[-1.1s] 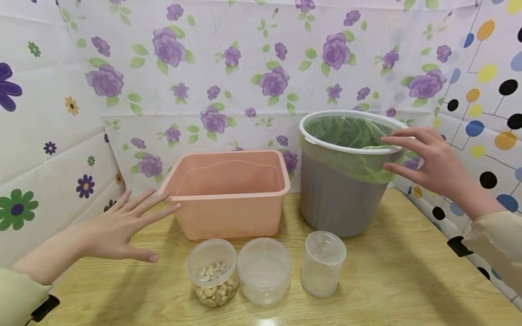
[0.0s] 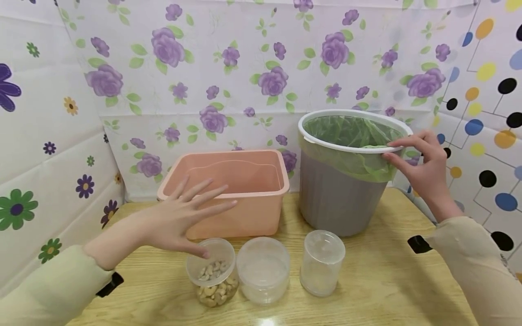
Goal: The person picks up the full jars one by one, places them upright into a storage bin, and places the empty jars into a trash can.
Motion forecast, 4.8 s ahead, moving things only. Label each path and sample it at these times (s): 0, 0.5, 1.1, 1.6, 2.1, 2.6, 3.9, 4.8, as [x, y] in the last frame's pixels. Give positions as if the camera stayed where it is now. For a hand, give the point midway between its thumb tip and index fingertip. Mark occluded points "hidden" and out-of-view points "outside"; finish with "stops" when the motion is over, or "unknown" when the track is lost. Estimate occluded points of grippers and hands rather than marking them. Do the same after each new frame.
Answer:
tall empty clear plastic jar: [322, 263] [322, 263] [322, 263] [322, 263] [322, 263] [322, 263] [323, 252] [304, 233]
left hand: [222, 226] [263, 229] [301, 219] [322, 227] [329, 245] [324, 249] [321, 238] [302, 217]

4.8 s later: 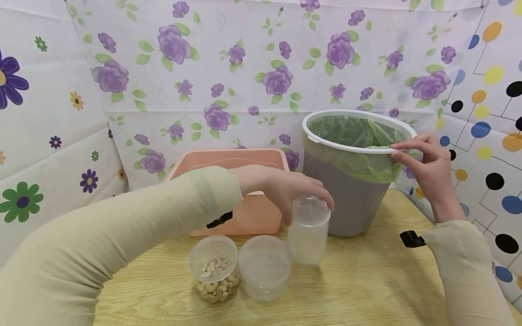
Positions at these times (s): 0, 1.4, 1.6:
tall empty clear plastic jar: [308, 231] [325, 114] [330, 102]
left hand: [305, 216] [316, 95] [325, 81]

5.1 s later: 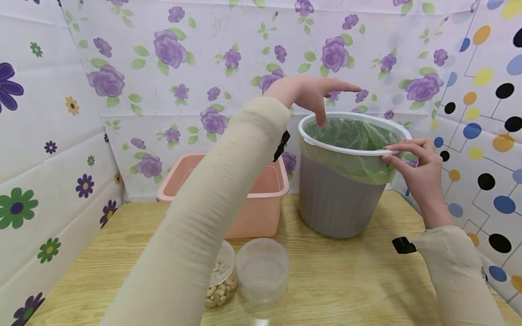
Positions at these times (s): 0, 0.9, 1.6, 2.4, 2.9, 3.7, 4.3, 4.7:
left hand: [337, 109] [350, 119] [336, 149] [320, 218] [295, 257] [280, 269] [276, 264] [279, 263]

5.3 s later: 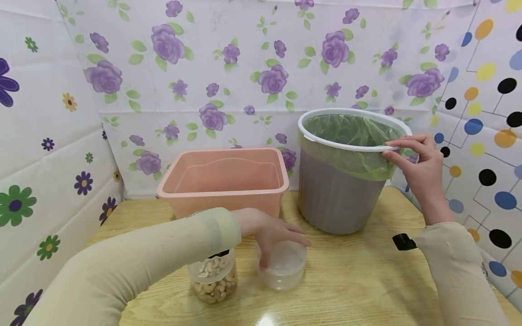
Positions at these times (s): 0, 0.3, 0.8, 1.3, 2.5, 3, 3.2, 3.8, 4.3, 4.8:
wide empty clear plastic jar: [281, 260] [282, 260] [294, 260] [297, 234] [320, 148] [331, 118] [335, 107] [337, 103] [343, 114] [342, 117]
left hand: [284, 254] [282, 256] [295, 253] [298, 228] [316, 142] [327, 112] [328, 100] [331, 100] [337, 116] [339, 116]

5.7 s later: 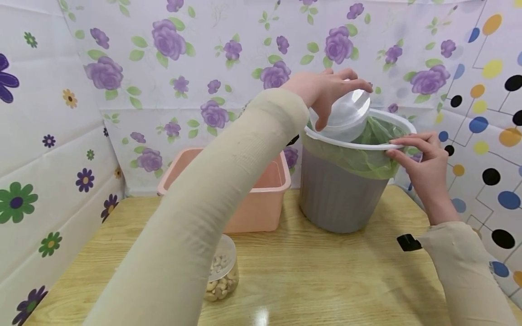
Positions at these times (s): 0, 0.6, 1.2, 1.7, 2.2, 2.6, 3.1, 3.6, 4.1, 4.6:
left hand: [339, 112] [335, 106] [336, 101] [316, 89] [271, 91] [245, 109] [223, 136] [199, 154] [182, 174] [174, 185]

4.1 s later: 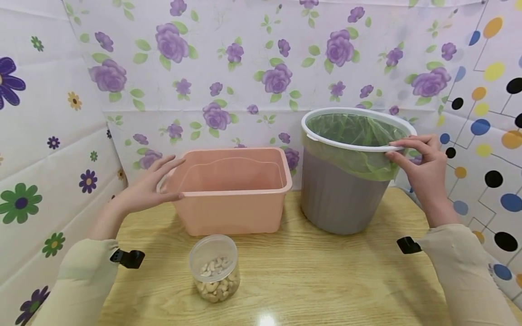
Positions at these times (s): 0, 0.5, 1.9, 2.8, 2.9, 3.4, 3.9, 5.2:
left hand: [184, 176] [176, 187] [175, 185] stops
right hand: [384, 147] [384, 148] [384, 148] [383, 148] [384, 148] [358, 139] [269, 174] [206, 258]

